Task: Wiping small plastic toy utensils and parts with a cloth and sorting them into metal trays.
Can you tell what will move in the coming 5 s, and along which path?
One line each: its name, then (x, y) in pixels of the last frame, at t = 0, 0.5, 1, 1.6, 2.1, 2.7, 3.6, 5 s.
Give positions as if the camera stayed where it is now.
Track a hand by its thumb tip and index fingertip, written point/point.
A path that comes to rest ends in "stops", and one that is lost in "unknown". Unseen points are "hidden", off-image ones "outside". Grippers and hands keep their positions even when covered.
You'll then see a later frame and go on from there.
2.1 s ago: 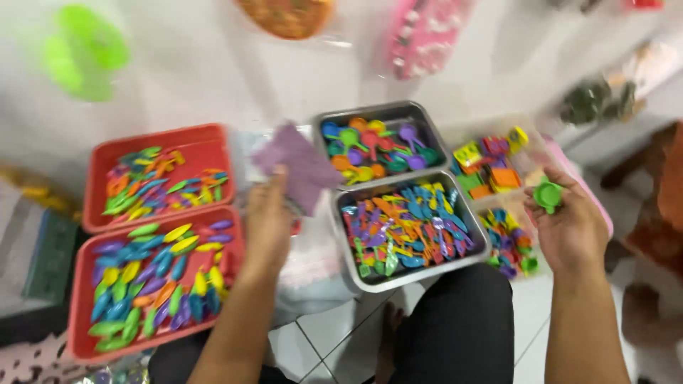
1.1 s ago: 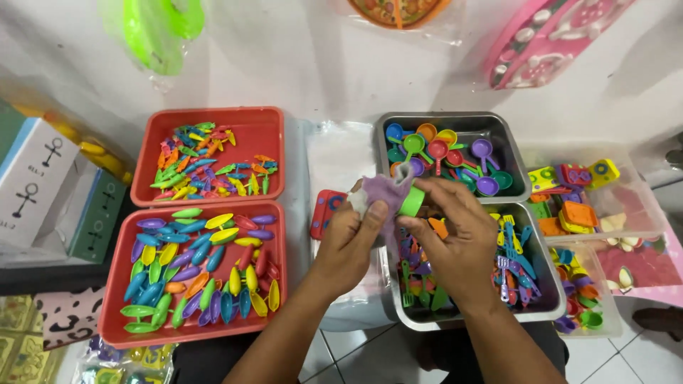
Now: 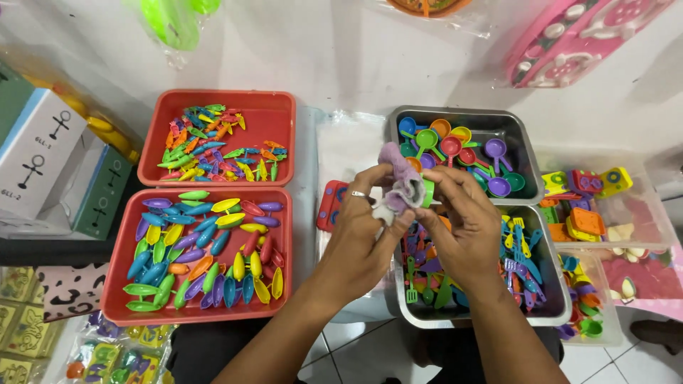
purple and grey cloth: (400, 183) (399, 177) (396, 162) (403, 177) (411, 189) (414, 198) (396, 195) (384, 195)
small green toy pot: (427, 193) (426, 179) (406, 196) (426, 191) (425, 207) (422, 204) (418, 199) (406, 201)
left hand: (411, 211)/(395, 237) (395, 205)/(369, 263) (377, 190)/(372, 243) (381, 201)/(381, 236) (425, 232)/(398, 225) (404, 232)/(410, 215) (391, 225)/(402, 228) (389, 211)/(385, 203)
right hand: (416, 204)/(424, 170) (410, 198)/(429, 163) (399, 206)/(412, 174) (405, 207)/(430, 170) (423, 207)/(426, 187) (425, 213)/(429, 182) (415, 204)/(420, 186) (412, 204)/(406, 184)

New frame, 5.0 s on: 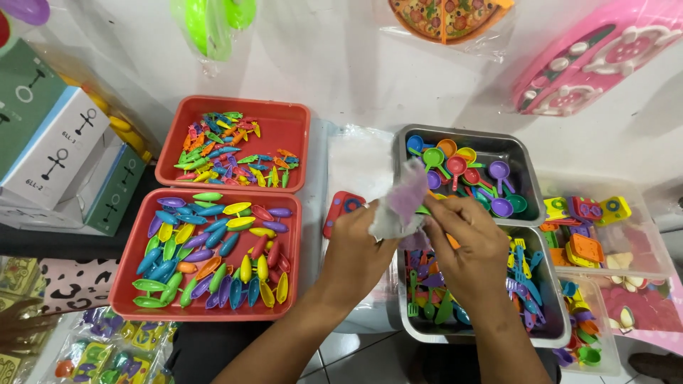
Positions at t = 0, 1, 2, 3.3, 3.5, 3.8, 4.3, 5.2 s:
purple and grey cloth: (402, 204) (392, 203) (314, 171) (359, 180) (359, 179) (364, 182) (399, 214) (420, 227)
small green toy pot: (423, 211) (418, 215) (397, 211) hidden hidden hidden (355, 175) (355, 175)
blue toy cutlery set: hidden hidden hidden hidden (500, 244) (516, 233) (419, 206) (441, 224)
left hand: (406, 220)/(404, 212) (397, 213)/(394, 219) (254, 150)/(301, 141) (345, 155)/(334, 178) (344, 164)/(340, 172) (359, 172)/(358, 185) (401, 212)/(380, 228) (410, 253)/(427, 245)
right hand: (429, 215)/(424, 196) (411, 227)/(415, 200) (401, 207)/(399, 192) (490, 252)/(503, 245) (495, 251)/(503, 244) (531, 242)/(531, 231) (431, 208)/(439, 190) (450, 224)/(459, 211)

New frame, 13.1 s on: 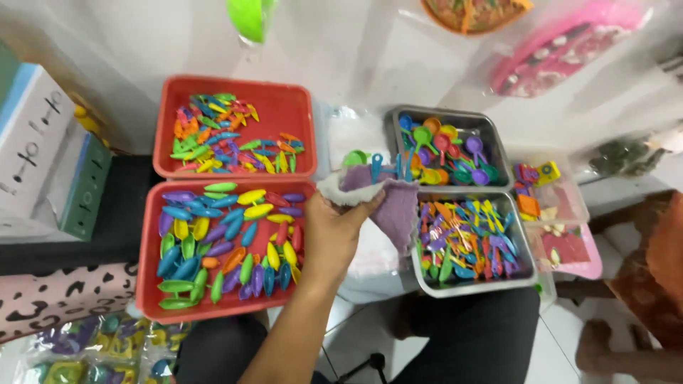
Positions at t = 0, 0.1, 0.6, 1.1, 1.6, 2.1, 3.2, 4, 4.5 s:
purple and grey cloth: (379, 201) (381, 206) (410, 233) (417, 227) (418, 218) (434, 211) (413, 211) (417, 211) (421, 212)
blue toy cutlery set: (388, 169) (401, 179) (444, 209) (440, 203) (438, 196) (436, 188) (420, 176) (423, 180) (426, 178)
left hand: (387, 199)/(373, 174) (392, 202)/(380, 176) (414, 232)/(412, 205) (410, 225)/(413, 213) (418, 217)/(421, 203) (432, 200)/(436, 192) (421, 201)/(412, 192) (426, 206)/(424, 196) (433, 202)/(428, 200)
right hand: (534, 379)/(532, 366) (533, 378)/(531, 364) (466, 230)/(475, 207) (452, 197)/(454, 184) (448, 218)/(433, 193) (442, 202)/(435, 195) (443, 192)/(448, 187) (444, 194)/(443, 188) (443, 196)/(441, 192)

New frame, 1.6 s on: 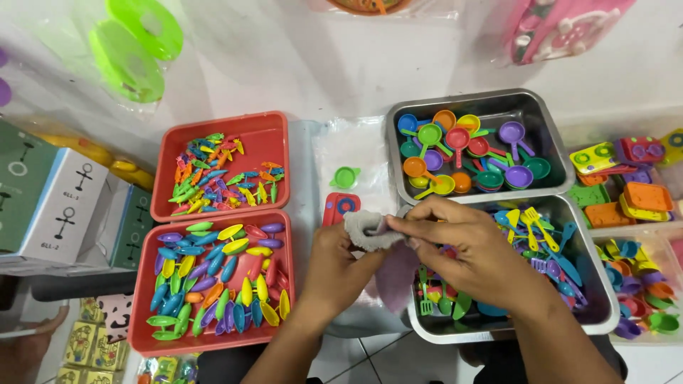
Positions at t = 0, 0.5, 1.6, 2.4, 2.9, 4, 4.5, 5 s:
purple and grey cloth: (384, 251) (388, 248) (376, 243) (381, 244) (378, 247) (366, 224) (374, 231) (386, 238)
blue toy cutlery set: (403, 224) (398, 215) (376, 203) (382, 206) (378, 206) (427, 181) (402, 192) (404, 194)
left hand: (385, 250)/(388, 232) (386, 234)/(390, 223) (387, 231)/(376, 220) (392, 237)/(390, 223) (394, 233)/(387, 231) (363, 205)/(376, 202) (382, 215)/(377, 214) (397, 218)/(391, 221)
right hand: (418, 252)/(386, 224) (418, 228)/(411, 219) (405, 221)/(411, 213) (412, 221)/(412, 212) (402, 226)/(400, 221) (426, 200)/(438, 182) (405, 229)/(407, 208) (404, 228)/(406, 201)

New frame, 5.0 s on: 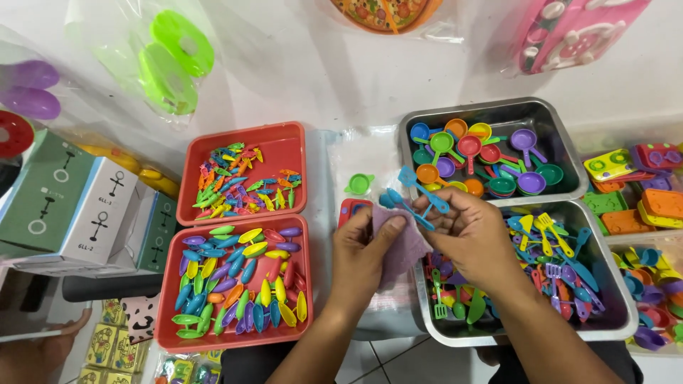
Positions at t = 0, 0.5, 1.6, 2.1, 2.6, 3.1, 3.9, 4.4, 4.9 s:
purple and grey cloth: (397, 240) (392, 232) (317, 222) (383, 236) (411, 228) (401, 230) (401, 221) (399, 205) (355, 208)
blue toy cutlery set: (414, 198) (418, 209) (348, 214) (348, 214) (348, 214) (348, 214) (348, 214) (348, 214) hidden
left hand: (407, 221)/(402, 224) (403, 227)/(400, 216) (267, 200)/(321, 173) (353, 225)/(381, 203) (365, 204)/(383, 186) (384, 214)/(384, 215) (384, 222)/(378, 226) (383, 232)/(391, 228) (328, 192)/(354, 197)
right hand: (415, 232)/(417, 206) (436, 212)/(435, 190) (405, 226)/(408, 191) (390, 259)/(395, 246) (438, 216)/(447, 224) (410, 224)/(413, 216) (416, 213)/(419, 193) (384, 230)/(379, 204) (381, 257)/(402, 205)

